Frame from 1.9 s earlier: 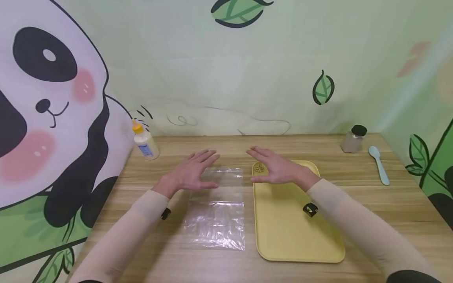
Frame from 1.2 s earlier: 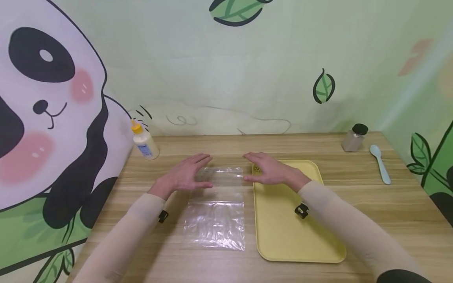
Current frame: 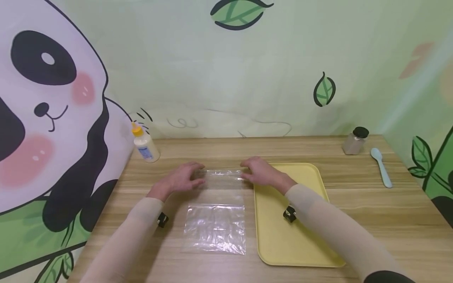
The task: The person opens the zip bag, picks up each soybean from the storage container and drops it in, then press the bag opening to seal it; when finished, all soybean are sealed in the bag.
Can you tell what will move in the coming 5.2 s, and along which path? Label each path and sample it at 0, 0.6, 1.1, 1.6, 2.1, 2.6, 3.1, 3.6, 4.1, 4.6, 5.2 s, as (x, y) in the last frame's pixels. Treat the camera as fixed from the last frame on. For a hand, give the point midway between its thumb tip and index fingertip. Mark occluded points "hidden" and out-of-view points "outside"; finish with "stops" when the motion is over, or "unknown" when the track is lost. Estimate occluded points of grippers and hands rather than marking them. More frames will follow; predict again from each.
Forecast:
clear plastic zip bag: (217, 209) (217, 209) (217, 209) (217, 209) (217, 209) (217, 208) (217, 209) (216, 210) (218, 211) (220, 210) (225, 213)
left hand: (204, 171) (202, 170) (202, 170) (201, 172) (200, 173) (201, 173) (200, 175) (199, 176) stops

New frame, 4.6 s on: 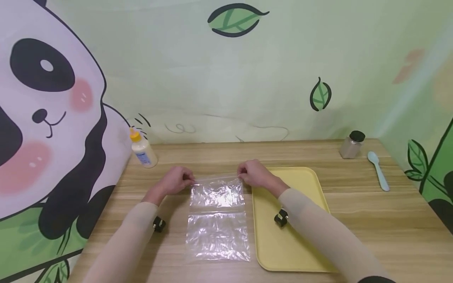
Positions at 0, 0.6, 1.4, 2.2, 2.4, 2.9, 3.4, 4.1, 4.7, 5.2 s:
clear plastic zip bag: (218, 215) (223, 217) (226, 211) (238, 211) (241, 212) (246, 214) (253, 215) stops
left hand: (194, 180) (196, 183) (202, 181) (213, 185) (214, 186) (217, 186) (222, 185) (223, 184) (226, 186) (226, 188)
right hand: (236, 174) (238, 174) (251, 173) (268, 176) (271, 178) (276, 180) (283, 183) (282, 182) (273, 179) (265, 180)

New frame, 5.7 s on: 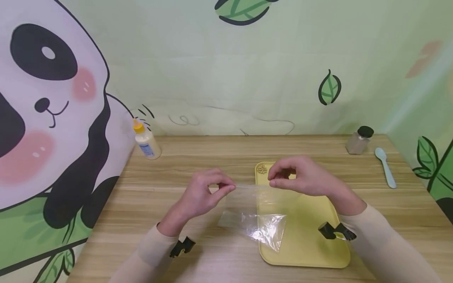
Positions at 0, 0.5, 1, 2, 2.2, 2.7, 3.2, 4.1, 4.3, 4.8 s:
left hand: (232, 185) (233, 186) (233, 189) (233, 190) (235, 190) (242, 186) (252, 186) (255, 187) (254, 189) (254, 192)
right hand: (265, 181) (264, 183) (264, 186) (264, 185) (264, 185) (261, 185) (261, 184) (261, 185) (260, 186) (256, 187)

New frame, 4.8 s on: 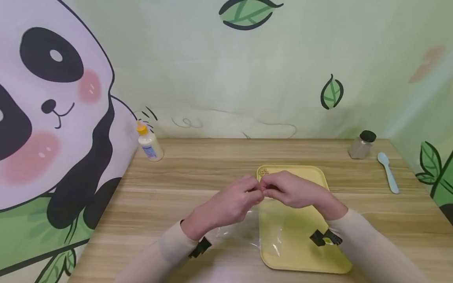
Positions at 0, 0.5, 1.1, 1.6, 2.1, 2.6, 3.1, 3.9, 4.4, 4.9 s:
clear plastic zip bag: (253, 222) (253, 223) (254, 223) (257, 222) (261, 221) (264, 223) (259, 222) (253, 220) (253, 217) (253, 215)
left hand: (256, 195) (255, 194) (255, 199) (255, 206) (256, 213) (254, 218) (252, 215) (254, 208) (254, 204) (250, 194)
right hand: (258, 190) (258, 188) (259, 182) (259, 177) (259, 174) (258, 171) (259, 172) (255, 174) stops

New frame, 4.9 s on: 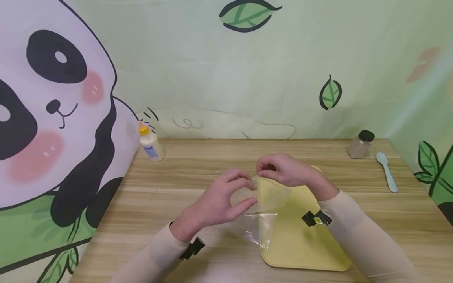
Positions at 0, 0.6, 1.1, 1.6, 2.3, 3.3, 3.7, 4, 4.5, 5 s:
clear plastic zip bag: (253, 213) (254, 212) (254, 210) (255, 209) (252, 211) (238, 213) (232, 212) (230, 212) (229, 207) (228, 205)
left hand: (250, 192) (244, 190) (243, 191) (239, 192) (237, 191) (227, 183) (223, 180) (221, 180) (218, 177) (215, 175)
right hand: (254, 173) (256, 172) (256, 173) (257, 173) (256, 172) (259, 167) (262, 165) stops

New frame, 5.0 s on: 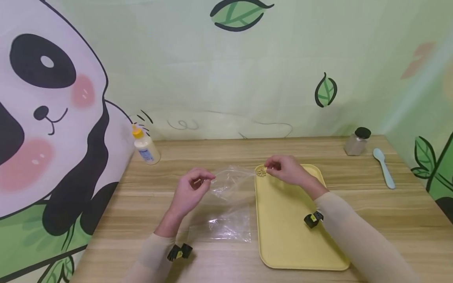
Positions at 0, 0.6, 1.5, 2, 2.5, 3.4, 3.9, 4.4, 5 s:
soybean: hidden hidden hidden hidden hidden hidden (265, 169) (260, 165) (253, 166)
right hand: (261, 167) (260, 171) (260, 173) (259, 173) (260, 174) (259, 173) (260, 169) (256, 166) (249, 167)

